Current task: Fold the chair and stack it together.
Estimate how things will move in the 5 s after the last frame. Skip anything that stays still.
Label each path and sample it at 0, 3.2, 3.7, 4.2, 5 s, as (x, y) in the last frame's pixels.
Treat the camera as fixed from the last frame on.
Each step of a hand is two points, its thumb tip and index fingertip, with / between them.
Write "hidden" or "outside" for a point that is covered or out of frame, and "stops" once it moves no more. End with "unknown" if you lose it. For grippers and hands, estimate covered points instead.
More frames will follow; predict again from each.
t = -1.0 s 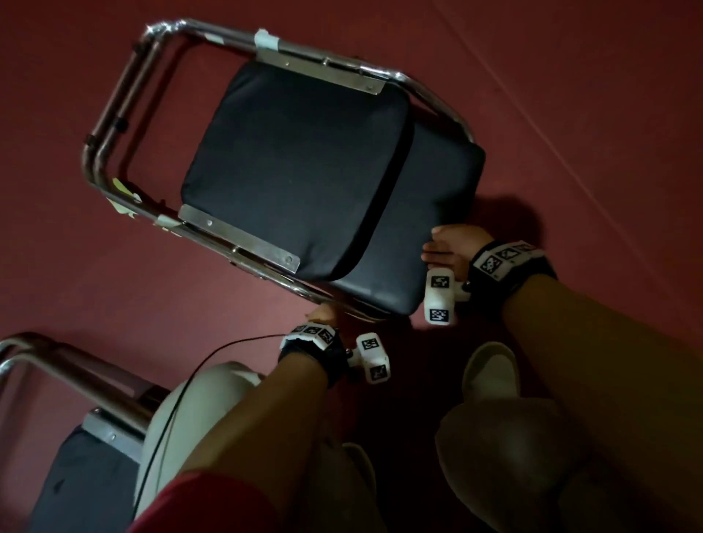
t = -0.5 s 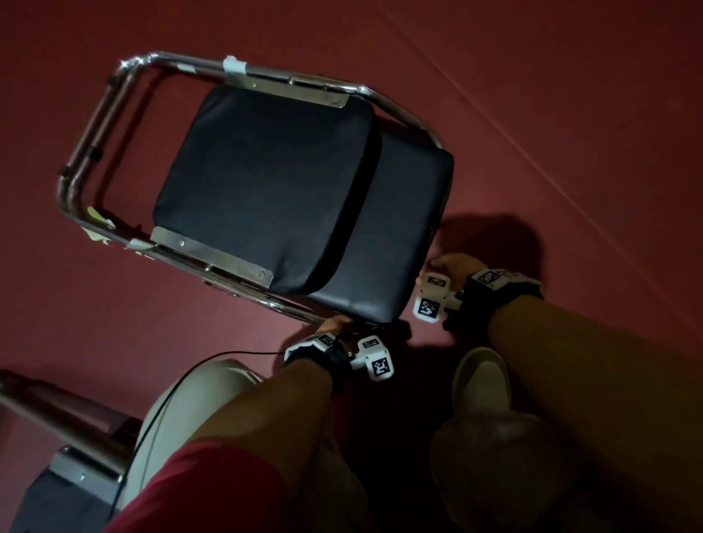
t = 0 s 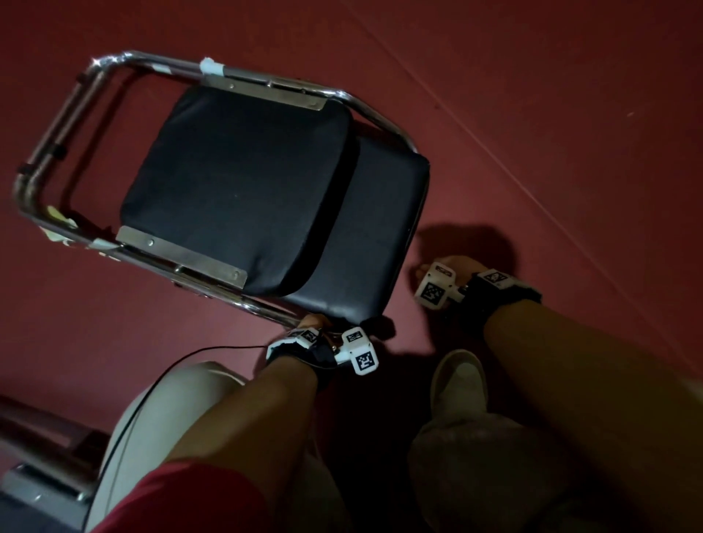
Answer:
black folding chair with taped chrome frame: (242, 192) outside hidden hidden hidden
left hand: (348, 319)/(342, 331) outside unknown

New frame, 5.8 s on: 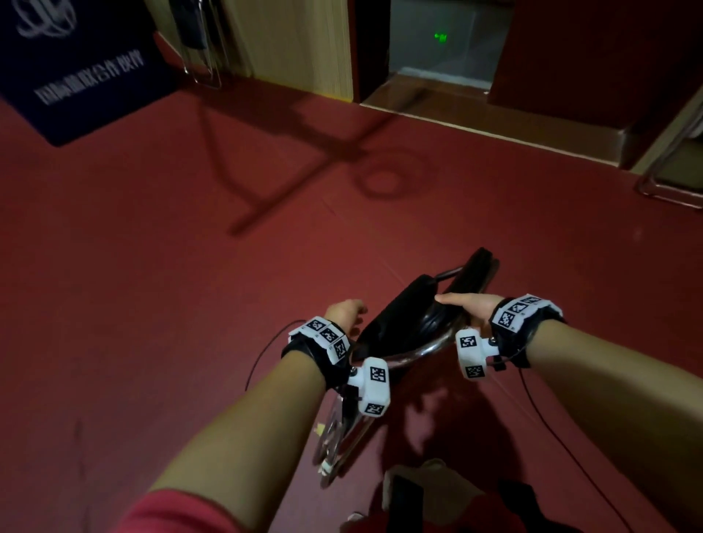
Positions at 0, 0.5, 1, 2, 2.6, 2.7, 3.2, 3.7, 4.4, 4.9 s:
black folding chair with taped chrome frame: (409, 330) (440, 302) (414, 315) (368, 326) (391, 335) (393, 334) (442, 347) (496, 357) (643, 262) outside
left hand: (364, 310)/(365, 314) (410, 247)/(414, 239) (413, 254)/(429, 242) (384, 267)/(416, 256) (391, 290)/(402, 271) (396, 287)/(401, 271) (428, 280)/(423, 263) (474, 284)/(461, 281) (619, 185)/(599, 177) outside/(702, 107)
right hand: (433, 304)/(447, 315) (470, 272)/(482, 292) (435, 302)/(452, 297) (402, 324)/(428, 295) (439, 333)/(499, 363) (445, 334)/(509, 368) (528, 362)/(572, 387) (597, 392)/(619, 411) outside outside

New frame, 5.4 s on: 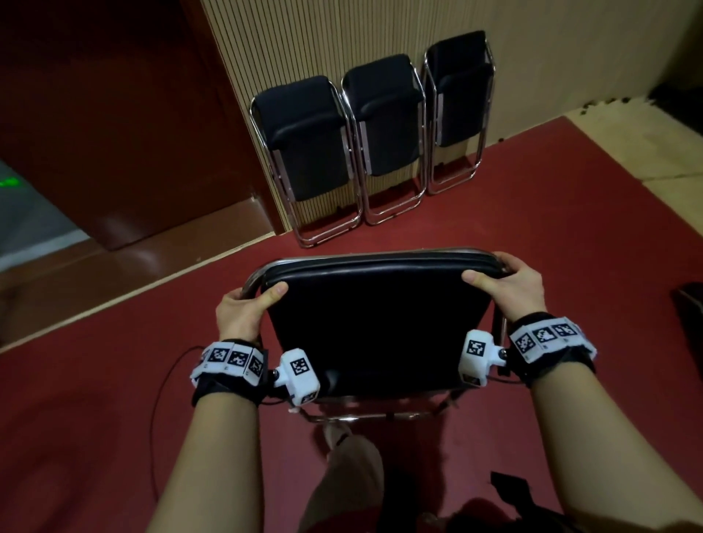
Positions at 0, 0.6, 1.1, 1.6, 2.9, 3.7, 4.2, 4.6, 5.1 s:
black folding chair with taped chrome frame: (376, 330) (378, 176) (370, 133) (334, 123) (319, 130) (316, 131) (316, 129) (322, 151) (318, 140)
left hand: (285, 281)/(259, 284) (322, 147)/(310, 148) (318, 119)/(308, 125) (287, 106)/(275, 118) (276, 110)/(266, 121) (273, 113)/(263, 127) (275, 112)/(269, 124) (281, 149)/(284, 159) (288, 135)/(291, 130)
right hand: (464, 270)/(486, 253) (439, 145)/(455, 139) (405, 98)/(414, 90) (357, 84)/(369, 90) (336, 96)/(342, 96) (331, 97)/(336, 98) (332, 93)/(344, 95) (343, 124)/(350, 131) (342, 121)/(342, 126)

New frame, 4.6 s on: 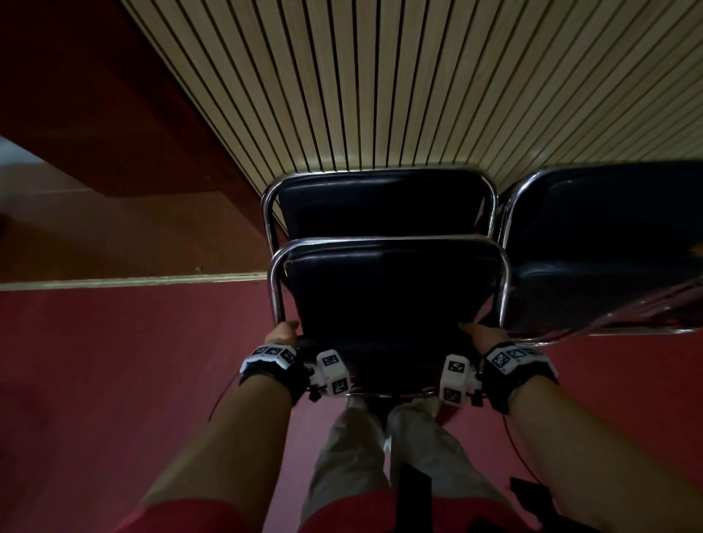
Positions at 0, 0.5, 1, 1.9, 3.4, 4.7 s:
black folding chair with taped chrome frame: (390, 313) (390, 305) (389, 313) (367, 459) hidden hidden
left hand: (298, 322)/(300, 330) (316, 322)/(323, 323) (339, 265)/(332, 270) outside unknown
right hand: (455, 322)/(466, 334) (456, 318)/(452, 322) (471, 290)/(469, 295) outside unknown

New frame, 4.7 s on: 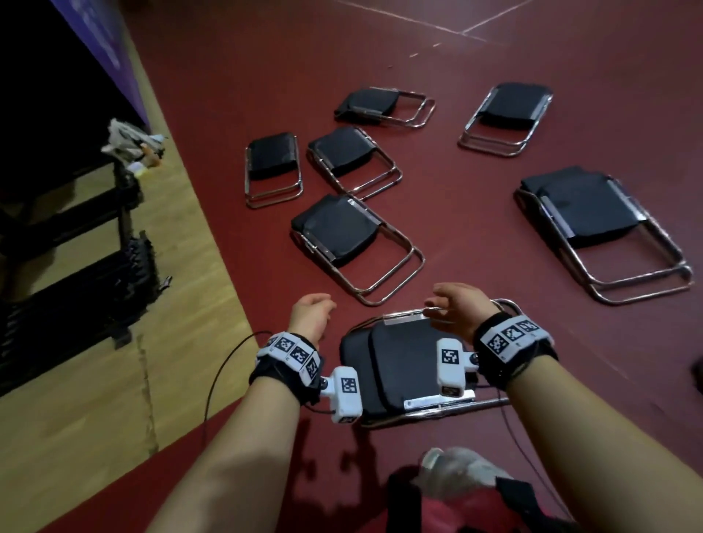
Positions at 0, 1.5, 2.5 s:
left hand: (332, 303)/(335, 295) (336, 276)/(340, 276) (344, 333)/(348, 333)
right hand: (433, 288)/(431, 285) (363, 343)/(363, 342) (346, 376)/(350, 376)

